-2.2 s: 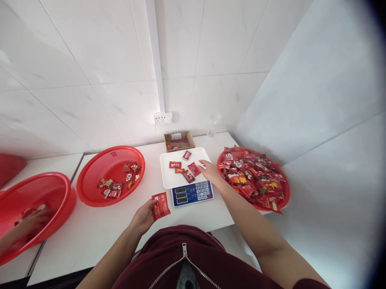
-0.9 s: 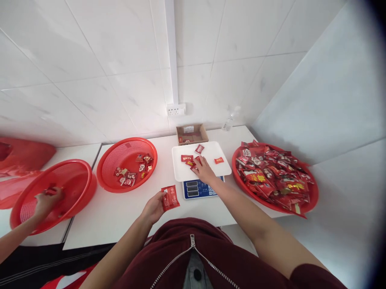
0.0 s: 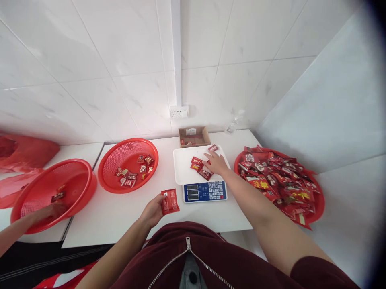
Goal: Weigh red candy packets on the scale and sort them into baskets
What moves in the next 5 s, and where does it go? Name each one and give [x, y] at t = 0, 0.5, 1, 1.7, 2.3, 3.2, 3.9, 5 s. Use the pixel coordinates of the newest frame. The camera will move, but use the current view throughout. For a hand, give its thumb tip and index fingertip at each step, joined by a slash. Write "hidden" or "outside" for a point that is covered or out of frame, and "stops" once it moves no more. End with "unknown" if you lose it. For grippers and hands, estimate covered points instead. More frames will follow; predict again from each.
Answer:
flat red packet with white print: [170, 201] [170, 205] [170, 205] [170, 207] [174, 207] [192, 208] [195, 203] [198, 206]
red plastic mesh basket: [128, 165] [128, 165] [128, 165] [128, 165] [128, 165] [128, 165] [125, 167] [120, 162]
small red and white candy packet: [213, 149] [210, 155] [200, 156] stops
left hand: [168, 196]/[170, 194] [167, 199]/[170, 198] [167, 200]/[169, 198] [167, 202]/[169, 200] [173, 201]/[173, 198] [186, 206]/[188, 201] [132, 190]/[137, 185] [130, 183]/[128, 174]
right hand: [203, 160]/[204, 153] [205, 162]/[206, 156] [194, 168]/[198, 159] [196, 164]/[198, 156] [204, 174]/[202, 164] [197, 204]/[193, 201] [199, 197]/[195, 195] [201, 194]/[196, 195]

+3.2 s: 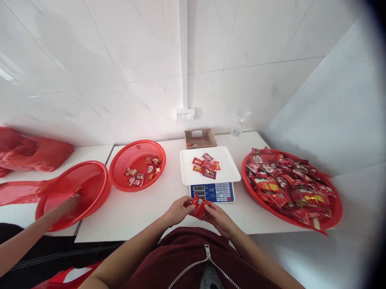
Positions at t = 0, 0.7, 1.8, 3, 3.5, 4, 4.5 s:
flat red packet with white print: [198, 208] [202, 203] [205, 205] [188, 193] [178, 193] [183, 190] [183, 190]
red plastic mesh basket: [138, 165] [135, 165] [131, 161] [127, 162] stops
left hand: [193, 206]/[194, 200] [140, 189]/[145, 184] [138, 182]/[136, 173] [190, 184]/[192, 185] [179, 188]/[182, 186] [182, 187]/[184, 183] [183, 185]/[185, 182]
right hand: [204, 203]/[200, 201] [206, 197]/[202, 195] [208, 194]/[203, 195] [205, 179]/[204, 174] [210, 169]/[207, 162] [207, 165]/[207, 166] [208, 167]/[210, 159]

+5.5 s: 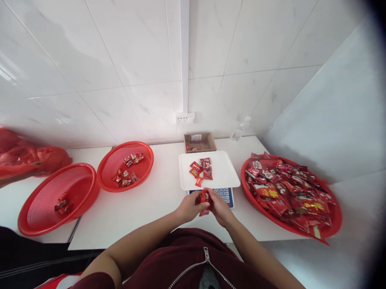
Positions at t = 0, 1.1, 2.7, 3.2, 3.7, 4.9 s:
flat red packet with white print: [204, 202] [232, 221] [218, 216] [219, 218] [230, 224] [217, 220]
dark red candy packet: [207, 174] [202, 158] hidden hidden hidden hidden
red candy packet: [207, 167] [203, 155] hidden hidden hidden hidden
small orange-red candy: [199, 181] [199, 181] [199, 181] [203, 181] [205, 176] hidden
left hand: [206, 201]/[206, 194] [204, 159]/[202, 161] unknown
right hand: [210, 188]/[205, 188] [230, 202]/[226, 203] [214, 196]/[212, 200] [215, 197]/[214, 202] [227, 202]/[222, 206] [214, 199]/[211, 203]

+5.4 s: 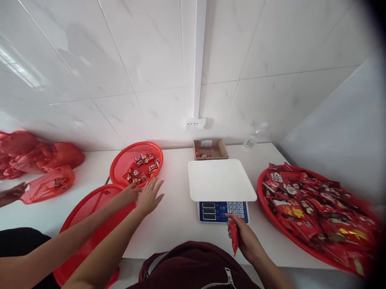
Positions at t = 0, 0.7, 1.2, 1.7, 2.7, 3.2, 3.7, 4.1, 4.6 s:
flat red packet with white print: [233, 236] [229, 196] [218, 181] stops
red plastic mesh basket: [95, 234] [118, 245] [153, 202] [153, 177] stops
puffy plain red packet: hidden hidden hidden hidden [199, 209] [194, 213] [191, 210] [187, 207] [187, 208]
dark red packet with white logo: hidden hidden hidden hidden hidden [285, 177] [235, 180] stops
left hand: [161, 192]/[160, 180] [152, 228]/[153, 209] [177, 218]/[185, 203] [173, 198]/[175, 189] [197, 201]/[199, 200] [192, 204]/[194, 202] [188, 202]/[191, 201] [184, 199]/[188, 199] [184, 200]/[188, 200]
right hand: [231, 212]/[228, 215] [235, 192]/[238, 189] [239, 182]/[241, 172] [286, 207]/[279, 196] [271, 184]/[275, 177] [287, 179]/[285, 176] [240, 180]/[242, 171] [290, 199]/[291, 193] [281, 183]/[277, 180]

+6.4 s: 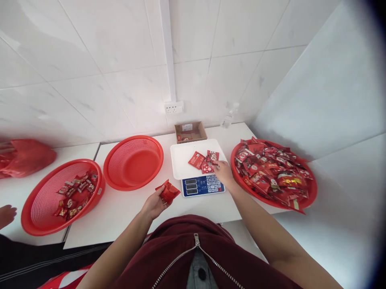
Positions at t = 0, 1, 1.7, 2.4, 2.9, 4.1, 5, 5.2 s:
flat red packet with white print: [197, 160] [197, 160] [191, 162] [163, 166] [142, 169] hidden hidden hidden
puffy plain red packet: [168, 192] [194, 199] [223, 203] [211, 197] [222, 203] [198, 162] stops
dark red packet with white logo: [212, 157] [212, 157] [212, 157] [212, 157] [212, 157] [144, 166] [152, 166] [152, 166]
red packet with white pattern: [207, 168] [207, 168] [204, 163] [173, 168] [147, 173] hidden hidden hidden
left hand: [165, 186]/[168, 186] [194, 197]/[194, 191] [206, 167]/[205, 160] [162, 159]/[159, 151] [203, 154]/[203, 149] [147, 163]/[141, 158] [178, 178]/[178, 173] [183, 178]/[182, 172]
right hand: [213, 165]/[212, 162] [194, 194]/[191, 192] [224, 196]/[221, 197] [211, 191]/[209, 191] [223, 196]/[219, 197] [208, 165]/[209, 159] [287, 170]/[286, 165] [274, 159]/[275, 155]

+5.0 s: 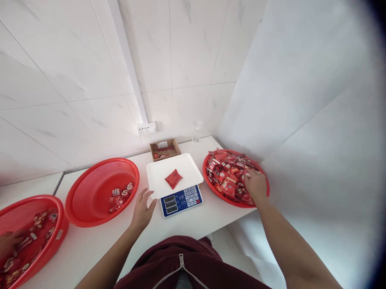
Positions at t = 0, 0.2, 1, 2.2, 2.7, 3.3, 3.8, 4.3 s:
red, yellow and white packet: hidden [238, 166] [160, 212] [161, 211] [158, 213] stops
small red candy with white label: hidden hidden hidden hidden [227, 166] [185, 173] stops
left hand: [154, 199]/[154, 193] [158, 198]/[157, 192] [159, 205]/[159, 201] [161, 204]/[160, 202] [158, 206]/[157, 202] stops
right hand: [245, 174]/[244, 170] [232, 167]/[233, 163] [215, 166]/[224, 158] [220, 168]/[225, 162] [228, 165]/[227, 166] [206, 163]/[208, 159] [231, 171]/[232, 166] [243, 165]/[241, 166]

